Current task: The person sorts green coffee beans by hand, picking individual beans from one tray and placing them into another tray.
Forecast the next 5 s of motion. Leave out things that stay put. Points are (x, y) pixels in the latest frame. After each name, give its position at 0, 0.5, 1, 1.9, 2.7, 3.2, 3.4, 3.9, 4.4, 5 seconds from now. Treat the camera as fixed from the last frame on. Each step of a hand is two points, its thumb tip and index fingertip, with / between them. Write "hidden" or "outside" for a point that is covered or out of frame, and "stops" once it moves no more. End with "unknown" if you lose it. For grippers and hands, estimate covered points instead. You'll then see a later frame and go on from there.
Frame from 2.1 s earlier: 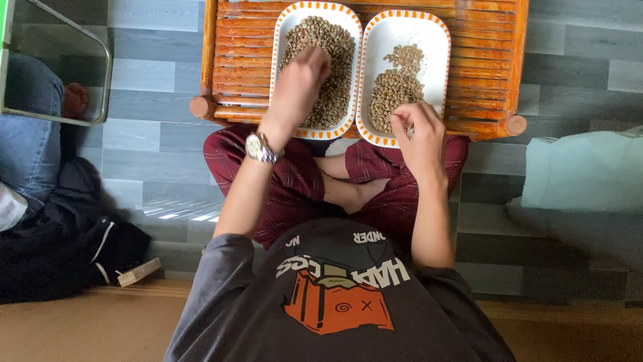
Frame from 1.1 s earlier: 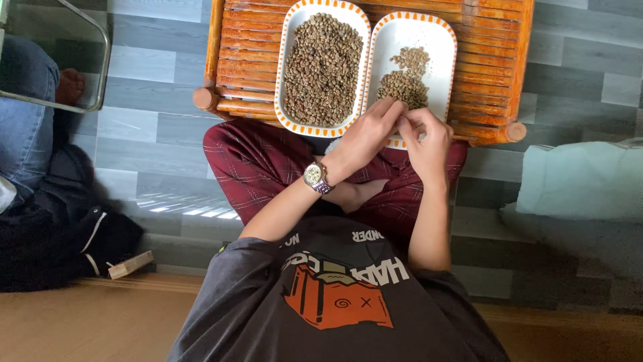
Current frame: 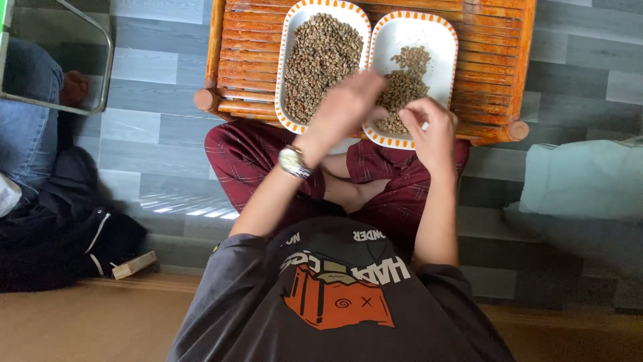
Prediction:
green coffee bean: hidden hidden hidden (344, 62) (397, 112) (397, 114) (397, 113) (399, 114) (403, 114) (406, 116)
left hand: (385, 115)/(379, 91) (339, 58)/(335, 50) (334, 53)/(339, 49) (338, 59)/(343, 61) (393, 116)/(395, 113) (394, 120)/(393, 118) (396, 118)/(396, 117) (395, 117)/(398, 117) (397, 117)/(397, 118) (400, 121)/(400, 117)
right hand: (405, 108)/(404, 110) (394, 117)/(403, 107) (391, 123)/(397, 116) (393, 121)/(396, 119) (401, 114)/(400, 111) (400, 116)/(400, 113) (399, 116)/(402, 112) (399, 116)/(405, 110) (405, 115)/(408, 112) (412, 114)/(416, 111)

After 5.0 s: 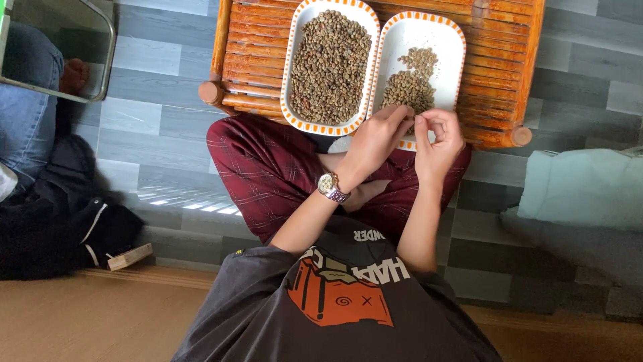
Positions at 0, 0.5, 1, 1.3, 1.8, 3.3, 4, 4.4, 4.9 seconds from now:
left hand: (410, 121)/(409, 117) (372, 92)/(373, 83) (336, 66)/(324, 55) (331, 62)/(326, 63) (332, 62)/(334, 53) (336, 63)/(331, 64) (366, 103)/(368, 104) (366, 115)/(362, 112) (337, 101)/(325, 99)
right hand: (420, 115)/(425, 112) (418, 115)/(424, 114) (410, 120)/(414, 118) (409, 119)/(413, 117) (407, 120)/(411, 118) (405, 123)/(408, 120) (385, 108)/(383, 106) (372, 111)/(370, 109) (407, 104)/(402, 103)

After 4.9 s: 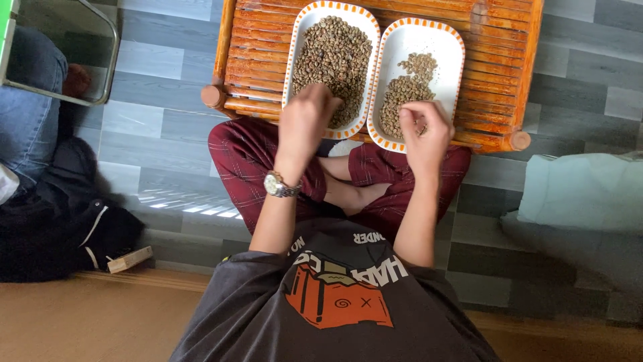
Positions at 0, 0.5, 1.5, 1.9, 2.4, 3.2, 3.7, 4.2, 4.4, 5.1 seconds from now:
green coffee bean: hidden hidden hidden hidden hidden hidden (377, 117) (405, 114) (411, 117) hidden
left hand: (338, 105)/(326, 103) (325, 107)/(320, 93) (323, 99)/(324, 94) (326, 102)/(326, 96) (310, 95)/(317, 92) (326, 98)/(327, 94) (373, 117)/(375, 117) (396, 117)/(396, 115) (403, 117)/(396, 114) (358, 94)/(356, 88)
right hand: (407, 108)/(402, 106) (410, 110)/(416, 104) (405, 112)/(408, 109) (405, 113)/(409, 110) (404, 112)/(409, 108) (403, 114)/(408, 111) (385, 117)/(385, 118) (408, 117)/(408, 114) (417, 116)/(420, 111) (415, 113)/(420, 113)

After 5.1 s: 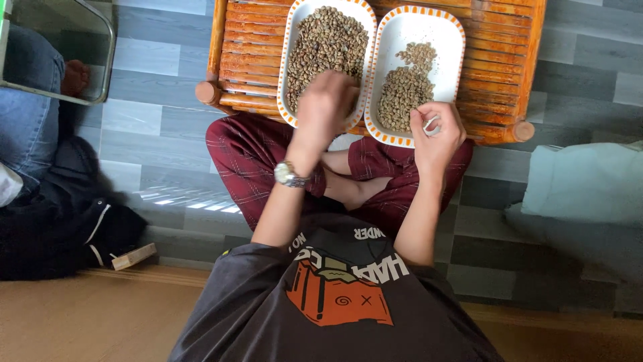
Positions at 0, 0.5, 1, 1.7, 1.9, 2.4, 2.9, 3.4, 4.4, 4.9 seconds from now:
green coffee bean: hidden hidden hidden (332, 89) (368, 111) (390, 117) (405, 109) hidden hidden hidden
left hand: (355, 88)/(352, 82) (321, 82)/(321, 71) (321, 81)/(323, 75) (334, 92)/(332, 89) (367, 116)/(368, 114) (386, 121)/(385, 120) (391, 115)/(402, 108) (334, 122)/(325, 114) (331, 107)/(326, 101) (333, 109)/(324, 107)
right hand: (413, 107)/(419, 107) (406, 112)/(409, 110) (403, 114)/(407, 111) (398, 110)/(398, 112) (383, 115)/(381, 115) (390, 119)/(388, 120) (407, 113)/(408, 107) (394, 110)/(396, 104) (340, 102)/(338, 96) (340, 102)/(338, 98)

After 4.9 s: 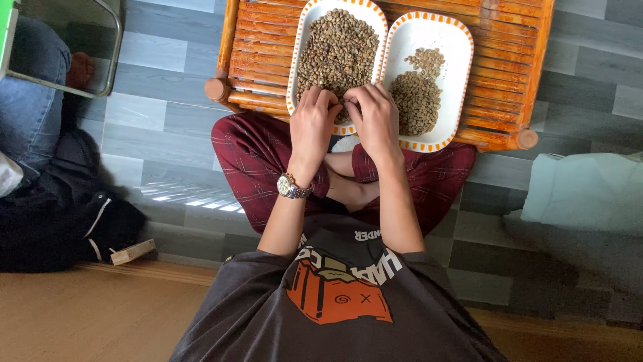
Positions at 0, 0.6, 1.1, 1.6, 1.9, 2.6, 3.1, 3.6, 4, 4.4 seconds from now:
green coffee bean: (342, 101) (346, 101) (346, 98) (374, 102) (419, 102) (423, 106) hidden hidden hidden hidden
left hand: (341, 109)/(332, 105) (349, 111)/(341, 108) (348, 109)/(343, 102) (370, 111)/(370, 107) (393, 111)/(393, 107) (413, 118)/(422, 100) (310, 72)/(316, 62) (308, 81)/(316, 68) (309, 78)/(314, 69) (313, 81)/(320, 71)
right hand: (348, 101)/(346, 97) (348, 98)/(346, 93) (348, 99)/(348, 95) (380, 104)/(379, 101) (420, 104)/(415, 100) (424, 109)/(426, 105) (412, 111)/(415, 107) (407, 113)/(410, 108) stops

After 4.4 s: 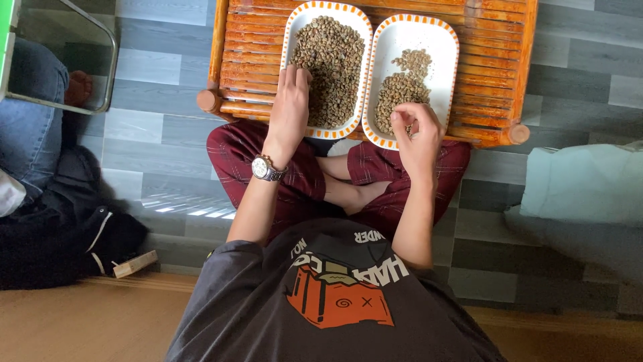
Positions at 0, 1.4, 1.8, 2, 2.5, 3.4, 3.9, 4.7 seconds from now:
green coffee bean: hidden hidden hidden hidden hidden hidden (324, 77) (391, 114)
left hand: (302, 89)/(308, 79) (400, 113)/(397, 115) (406, 117)/(397, 120) (405, 119)/(394, 118) (328, 81)/(311, 67) (319, 86)/(319, 70) (321, 79)/(322, 72) (382, 119)/(390, 116)
right hand: (393, 116)/(395, 110) (409, 111)/(405, 113) (417, 112)/(418, 104) (416, 112)/(419, 105) (407, 113)/(412, 109) (403, 113)/(404, 110) (402, 114)/(403, 114) (390, 115)/(390, 117)

